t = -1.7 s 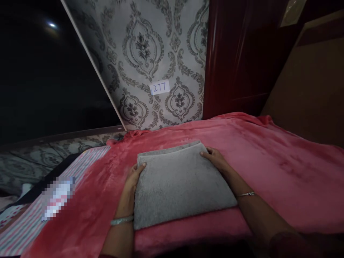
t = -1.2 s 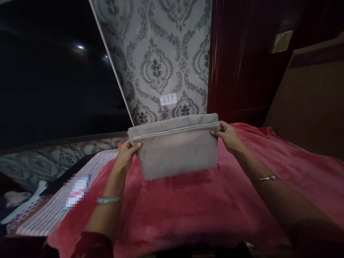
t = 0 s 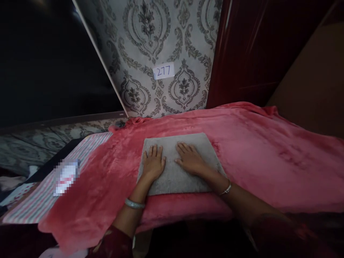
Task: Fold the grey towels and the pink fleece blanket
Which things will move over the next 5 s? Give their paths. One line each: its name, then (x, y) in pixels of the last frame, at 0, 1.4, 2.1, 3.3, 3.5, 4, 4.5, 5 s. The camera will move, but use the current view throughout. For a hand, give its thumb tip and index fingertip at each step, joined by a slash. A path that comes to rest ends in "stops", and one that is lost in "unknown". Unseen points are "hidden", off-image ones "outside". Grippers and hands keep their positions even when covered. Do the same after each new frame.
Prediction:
left hand: (163, 157)/(161, 148) (165, 147)/(162, 140) (160, 167)/(159, 156) (161, 168)/(159, 157) (158, 167)/(158, 157) (156, 185)/(156, 171) (155, 186)/(156, 170) (159, 147)/(160, 140)
right hand: (176, 160)/(176, 147) (198, 143)/(201, 136) (175, 177)/(176, 161) (225, 186)/(226, 188) (231, 180)/(229, 175) (160, 184)/(157, 169) (217, 183)/(215, 165) (170, 150)/(167, 141)

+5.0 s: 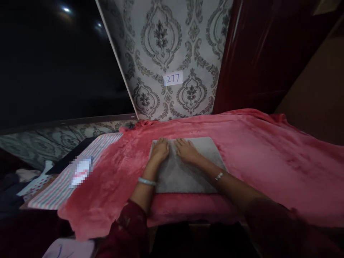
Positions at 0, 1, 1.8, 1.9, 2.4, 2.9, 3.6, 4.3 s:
left hand: (167, 148)/(168, 141) (164, 144)/(165, 139) (153, 140)/(158, 138) (153, 141)/(158, 138) (156, 142)/(160, 139) (156, 141)/(162, 139) (158, 141)/(162, 139) (154, 146)/(149, 142)
right hand: (177, 152)/(174, 143) (198, 144)/(200, 136) (201, 152)/(206, 143) (191, 150)/(194, 142) (175, 148)/(178, 141) (206, 149)/(211, 139) (214, 177)/(216, 163) (211, 147)/(212, 137)

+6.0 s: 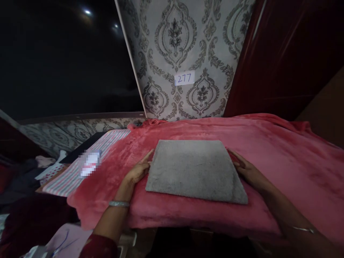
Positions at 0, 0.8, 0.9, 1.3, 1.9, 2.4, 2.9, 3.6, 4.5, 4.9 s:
folded grey towel: (193, 169) (193, 168) (195, 168) (197, 159) (194, 171) stops
left hand: (153, 167)/(154, 150) (156, 163)/(160, 158) (157, 160)/(160, 155) (157, 134)/(158, 141) (166, 148)/(163, 152) (169, 151)/(169, 145) (180, 160)/(179, 150) (179, 158)/(177, 148) (163, 160)/(165, 150) (163, 160)/(165, 151)
right hand: (230, 163)/(227, 149) (224, 162)/(223, 158) (226, 156)/(224, 153) (229, 139)/(225, 143) (217, 148)/(219, 153) (206, 151)/(204, 140) (207, 156)/(211, 146) (193, 160)/(193, 148) (167, 164)/(166, 153) (211, 154)/(213, 146)

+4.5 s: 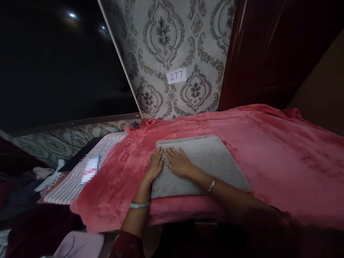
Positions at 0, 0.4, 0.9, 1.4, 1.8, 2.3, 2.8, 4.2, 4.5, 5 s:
left hand: (162, 158)/(163, 149) (162, 159)/(164, 149) (164, 166)/(167, 155) (165, 175)/(168, 163) (170, 166)/(171, 157) (178, 151)/(175, 144) (169, 149)/(165, 143) (160, 147)/(157, 142) (161, 147)/(159, 143) (170, 173)/(168, 161)
right hand: (167, 162)/(164, 151) (208, 148)/(210, 140) (178, 176)/(174, 163) (219, 179)/(219, 164) (215, 162)/(213, 148) (193, 150)/(194, 140) (214, 143)/(216, 134) (218, 144)/(218, 135) (211, 147)/(211, 136) (164, 200)/(162, 180)

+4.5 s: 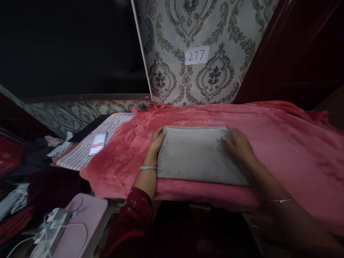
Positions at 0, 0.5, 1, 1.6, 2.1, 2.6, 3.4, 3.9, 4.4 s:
folded grey towel: (200, 154) (200, 154) (200, 154) (200, 154) (200, 154) (199, 154) (203, 152) (218, 118) (203, 151)
left hand: (168, 131)/(165, 128) (175, 157)/(173, 145) (176, 161)/(173, 148) (179, 142)/(177, 133) (172, 138)/(166, 130) unknown
right hand: (220, 138)/(222, 127) (166, 179)/(165, 162) (209, 172)/(208, 157) (198, 144)/(199, 132) (225, 139)/(228, 128) (226, 135)/(224, 129) (226, 133)/(223, 128) (250, 103)/(250, 99) (243, 166)/(239, 165)

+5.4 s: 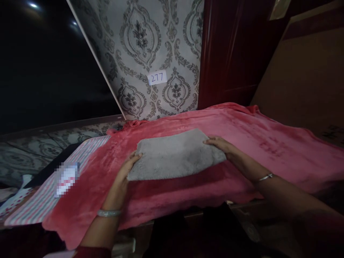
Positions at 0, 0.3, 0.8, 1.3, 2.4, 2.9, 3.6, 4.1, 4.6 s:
folded grey towel: (174, 155) (177, 150) (178, 159) (182, 174) (181, 173) (182, 160) outside hidden hidden
right hand: (203, 143)/(202, 143) (205, 134)/(203, 133) (222, 147)/(217, 149) (203, 162)/(201, 162) (207, 164)/(204, 163) (205, 166)/(204, 156) unknown

